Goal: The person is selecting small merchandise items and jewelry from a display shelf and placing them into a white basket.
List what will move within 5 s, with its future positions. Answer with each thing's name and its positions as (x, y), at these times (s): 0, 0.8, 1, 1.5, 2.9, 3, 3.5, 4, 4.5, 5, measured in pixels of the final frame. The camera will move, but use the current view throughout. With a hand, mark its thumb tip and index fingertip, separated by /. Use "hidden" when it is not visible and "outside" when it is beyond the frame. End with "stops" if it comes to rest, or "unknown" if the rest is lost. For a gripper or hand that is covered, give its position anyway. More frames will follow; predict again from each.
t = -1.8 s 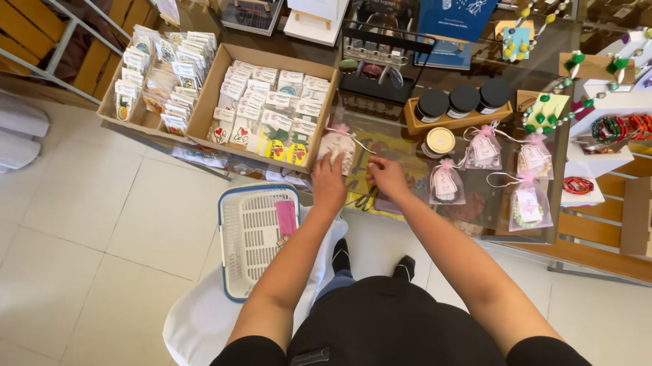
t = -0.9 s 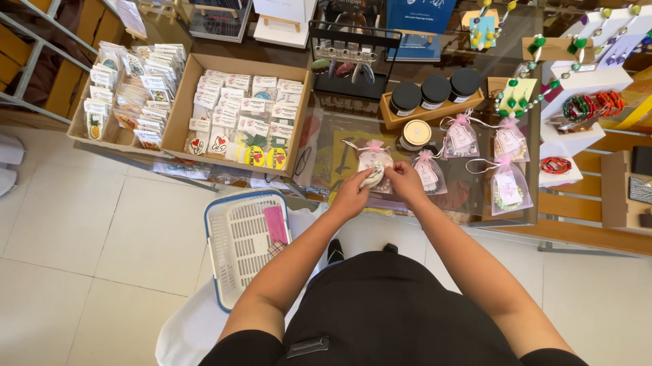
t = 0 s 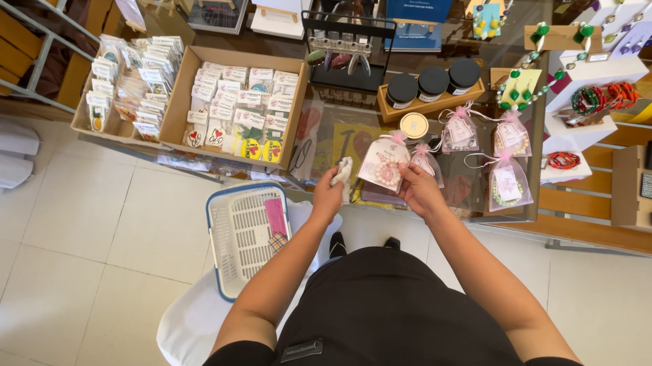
pink organza pouch with green bracelet: (506, 183) (506, 183) (506, 183) (506, 183) (506, 183) (506, 183) (506, 183) (508, 176) (488, 169) (495, 167)
cream cleaning cloth: (343, 174) (330, 165) (341, 171) (353, 174) (351, 178) (351, 178) (369, 171) (424, 181) (433, 175) (463, 178)
left hand: (342, 185)/(341, 167) (326, 167)/(320, 154) (339, 175)/(334, 160) (352, 180)/(350, 164) (347, 184)/(348, 167) (347, 183)/(349, 167) (367, 181)/(366, 159) (421, 190)/(425, 169) (429, 184)/(430, 163) (461, 191)/(459, 166)
right hand: (401, 164)/(400, 163) (392, 160)/(394, 157) (393, 165)/(400, 157) (389, 186)/(388, 170) (382, 198)/(385, 181) (382, 197)/(383, 180) (420, 190)/(417, 177) (499, 196)/(502, 185) (485, 196)/(486, 179) (499, 196)/(501, 182)

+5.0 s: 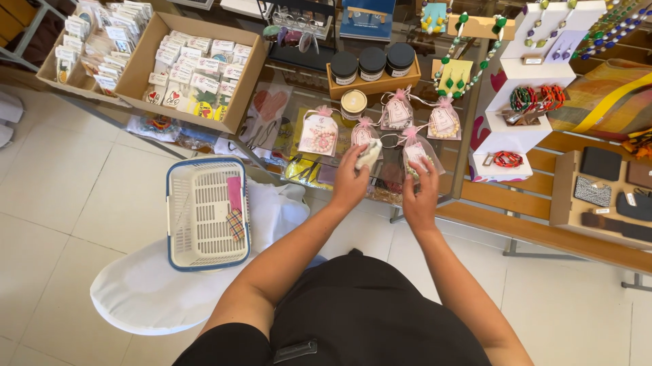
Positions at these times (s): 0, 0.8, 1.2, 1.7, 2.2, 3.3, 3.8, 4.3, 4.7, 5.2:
pink organza pouch with green bracelet: (419, 156) (404, 165) stops
cream cleaning cloth: (369, 155) (331, 199) (290, 217) (224, 253) (239, 275) (159, 326) (156, 332) (153, 331) (159, 310) (163, 330)
left hand: (365, 166)/(367, 143) (321, 221)/(330, 204) (270, 235)/(279, 234) (200, 277)/(199, 274) (192, 293)/(195, 291) (109, 320)/(117, 316) (104, 325)/(114, 317) (97, 320)/(97, 330) (97, 292)/(92, 303) (100, 311)/(100, 322)
right hand: (407, 177)/(407, 163) (345, 192)/(326, 194) (291, 207)/(288, 205) (223, 247)/(237, 236) (233, 272)/(250, 260) (152, 324)/(176, 316) (149, 328)/(177, 322) (147, 321)/(172, 321) (153, 298)/(177, 306) (157, 318)/(182, 323)

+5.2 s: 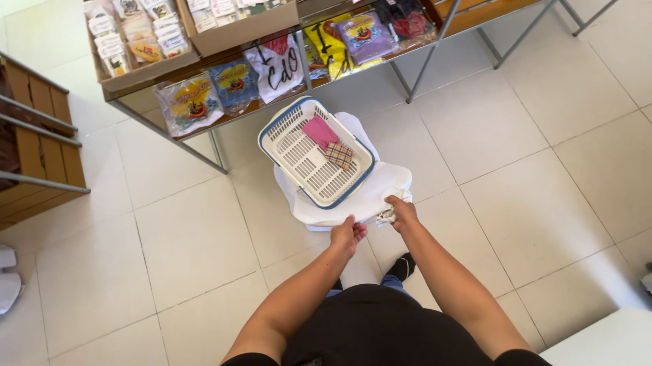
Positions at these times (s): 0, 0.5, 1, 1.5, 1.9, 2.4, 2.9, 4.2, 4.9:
cream cleaning cloth: (393, 208) (435, 226) (468, 213) (498, 169) (514, 135) (525, 100) (543, 55) (565, 12) (624, 11)
left hand: (348, 215)/(354, 224) (393, 217)/(398, 228) (438, 189)/(439, 200) (475, 136)/(471, 144) (494, 95)/(490, 105) (500, 36)/(490, 45) outside outside outside
right hand: (386, 197)/(398, 199) (434, 214)/(443, 219) (477, 198)/(480, 206) (514, 154)/(508, 164) (536, 120)/(523, 130) (542, 82)/(535, 92) (553, 37)/(548, 50) outside outside/(615, 1)

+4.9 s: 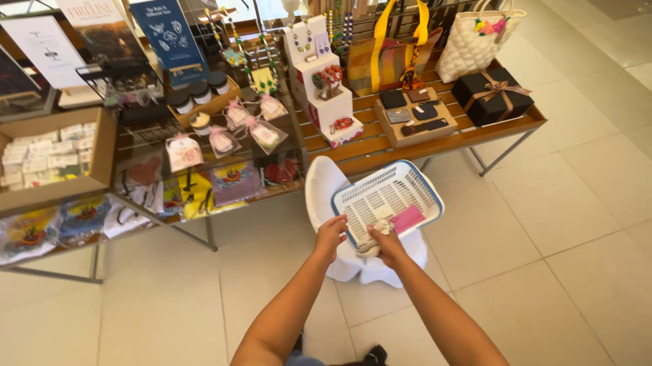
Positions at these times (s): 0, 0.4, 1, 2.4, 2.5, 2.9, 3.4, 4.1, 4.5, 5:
cream cleaning cloth: (375, 239) (438, 258) (442, 223) (466, 207) (463, 207) (447, 188) (461, 165) (457, 159) (454, 167) (461, 163)
left hand: (344, 222)/(345, 216) (418, 240)/(416, 230) (440, 210)/(437, 211) (450, 200)/(449, 202) (449, 200)/(449, 204) (442, 188)/(449, 195) (475, 166)/(467, 163) (478, 159)/(460, 156) (455, 169)/(445, 166) (458, 162)/(446, 159)
right hand: (367, 224)/(375, 224) (434, 246)/(437, 239) (435, 210)/(436, 205) (468, 200)/(461, 195) (466, 201)/(459, 195) (451, 182)/(443, 178) (453, 165)/(444, 164) (456, 157)/(445, 159) (460, 159)/(450, 158) (453, 159)/(442, 162)

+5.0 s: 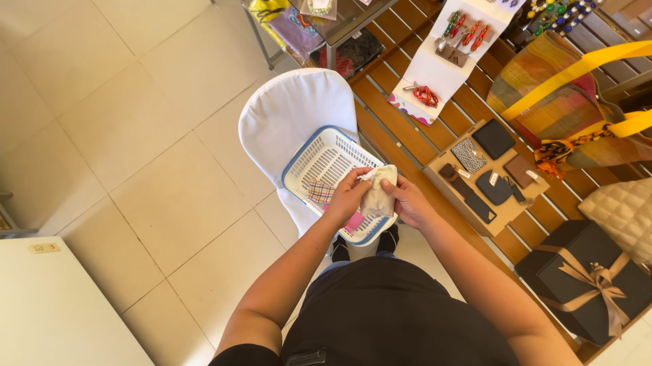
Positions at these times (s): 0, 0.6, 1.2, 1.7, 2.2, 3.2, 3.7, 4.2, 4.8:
cream cleaning cloth: (379, 191) (397, 182) (405, 186) (373, 188) (385, 166) (407, 109) (400, 101) (403, 103) (398, 104)
red beaded bracelets: (425, 96) (425, 96) (425, 96) (425, 96) (425, 96) (425, 96) (421, 74) (424, 85) (434, 84)
left hand: (368, 183)/(371, 170) (380, 178)/(387, 169) (399, 177)/(395, 159) (361, 179)/(363, 166) (354, 161)/(363, 150) (411, 97)/(403, 99) (400, 93)/(392, 97) (402, 96)/(395, 98) (397, 101)/(387, 98)
right hand: (382, 181)/(381, 174) (400, 174)/(403, 170) (407, 179)/(404, 173) (374, 185)/(377, 176) (391, 164)/(395, 155) (421, 97)/(418, 96) (422, 86)/(420, 77) (426, 93)/(427, 90) (434, 80)/(434, 79)

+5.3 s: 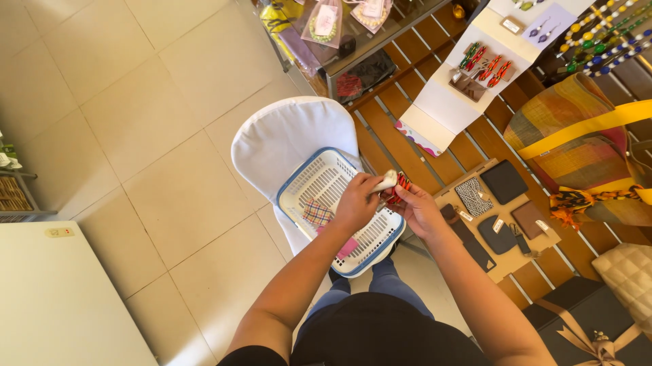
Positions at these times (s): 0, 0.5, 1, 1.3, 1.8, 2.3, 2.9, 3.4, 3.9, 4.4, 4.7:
cream cleaning cloth: (385, 182) (350, 215) (330, 204) (348, 199) (362, 198) (348, 213) (353, 217) (361, 219) (363, 215) (422, 249) (424, 247)
red beaded bracelets: (397, 190) (362, 220) (355, 194) (375, 187) (387, 189) (383, 195) (374, 205) (380, 206) (395, 188) (410, 216) (410, 224)
left hand: (376, 195)/(384, 180) (337, 221)/(352, 212) (320, 213)/(335, 204) (331, 207)/(344, 193) (347, 211)/(359, 194) (350, 221)/(336, 194) (349, 236)/(351, 213) (346, 235)/(362, 218) (360, 226)/(351, 201) (411, 235)/(403, 215) (408, 238)/(399, 217)
right hand: (398, 187)/(395, 184) (360, 211)/(357, 208) (351, 191)/(345, 189) (381, 183)/(372, 182) (391, 177)/(385, 185) (387, 191)/(372, 186) (382, 203)/(368, 199) (383, 207)/(375, 202) (390, 205)/(391, 198) (428, 246)/(420, 241) (432, 227)/(429, 220)

